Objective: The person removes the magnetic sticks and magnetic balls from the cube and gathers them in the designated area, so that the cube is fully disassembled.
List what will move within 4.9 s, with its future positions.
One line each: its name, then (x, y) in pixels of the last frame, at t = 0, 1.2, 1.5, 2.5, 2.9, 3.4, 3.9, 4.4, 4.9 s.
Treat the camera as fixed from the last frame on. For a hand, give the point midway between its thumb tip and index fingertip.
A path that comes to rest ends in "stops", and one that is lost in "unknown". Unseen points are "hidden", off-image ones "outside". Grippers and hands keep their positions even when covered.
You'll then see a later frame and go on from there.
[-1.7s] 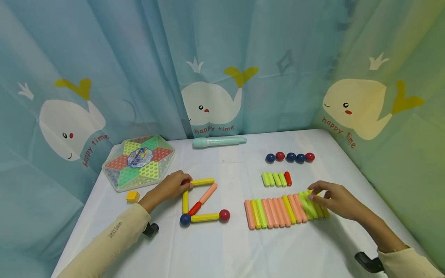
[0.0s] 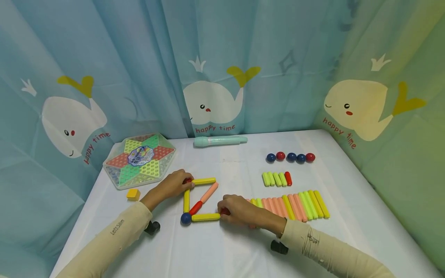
red magnetic ball: (225, 213) (323, 153) (322, 156) stops
long pink magnetic stick: (209, 192) (209, 192) (209, 192) (209, 192) (209, 192) (205, 198) (215, 200) (226, 203) (238, 207)
right hand: (228, 217) (328, 154) (329, 157) (318, 153) (246, 180) (211, 203) (211, 205) (218, 197) (240, 194)

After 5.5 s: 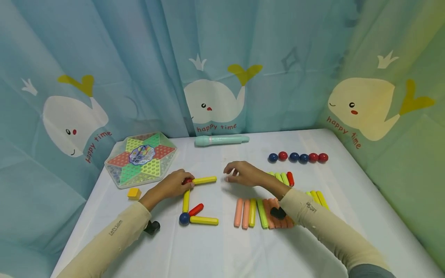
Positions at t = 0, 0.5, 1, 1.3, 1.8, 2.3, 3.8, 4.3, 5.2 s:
long yellow magnetic stick: (204, 180) (202, 182) (204, 183) (212, 177) (253, 159) (296, 169) (330, 204) stops
right hand: (233, 178) (210, 183) (211, 185) (219, 179) (253, 156) (297, 166) (332, 187) (245, 199) (209, 217)

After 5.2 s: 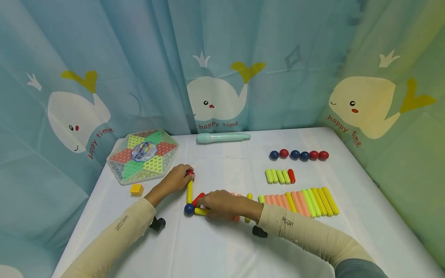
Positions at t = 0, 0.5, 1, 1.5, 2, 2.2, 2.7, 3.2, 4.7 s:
long yellow magnetic stick: (207, 212) (208, 214) (210, 211) (212, 204) (236, 188) (257, 183) (336, 188) (339, 198) (337, 200)
right hand: (212, 213) (212, 216) (213, 215) (214, 207) (240, 188) (261, 183) (337, 186) (345, 196) (212, 207)

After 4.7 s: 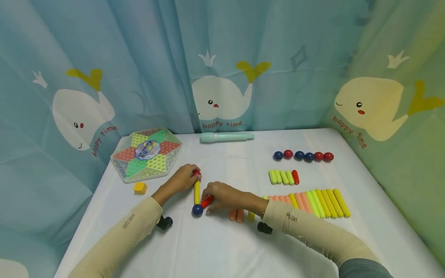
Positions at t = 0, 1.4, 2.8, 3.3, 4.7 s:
short red magnetic stick: (207, 202) (237, 185) (301, 176) stops
left hand: (209, 174) (209, 175) (210, 175) (211, 175) (213, 201)
right hand: (215, 207) (242, 188) (308, 177) (307, 178) (240, 168)

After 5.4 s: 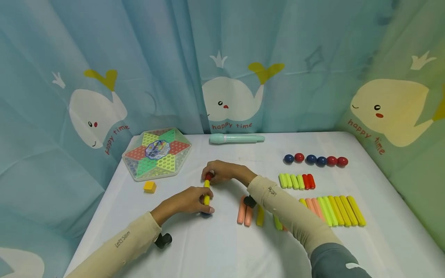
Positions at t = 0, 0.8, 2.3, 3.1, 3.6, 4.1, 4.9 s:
red magnetic ball: (209, 176) (266, 151) (281, 158) stops
blue magnetic ball: (206, 212) (206, 213) (206, 213) (208, 204) (208, 203) (214, 186) (221, 180)
long yellow magnetic stick: (207, 193) (208, 194) (207, 194) (225, 200) (222, 200) (226, 199) (218, 198)
left hand: (221, 205) (222, 205) (222, 205) (224, 196) (221, 204) (221, 195) (228, 194)
right hand: (215, 182) (270, 154) (290, 154) (242, 190) (230, 201) (229, 182) (230, 181)

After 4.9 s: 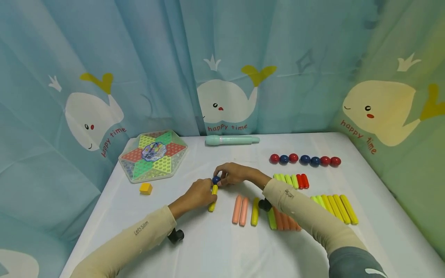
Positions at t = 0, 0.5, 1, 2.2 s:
blue magnetic ball: (216, 181) (230, 183) (286, 168) hidden
long yellow magnetic stick: (213, 198) (216, 201) (221, 205) (241, 214)
left hand: (223, 194) (227, 197) (235, 198) unknown
right hand: (225, 182) (238, 184) (292, 169) unknown

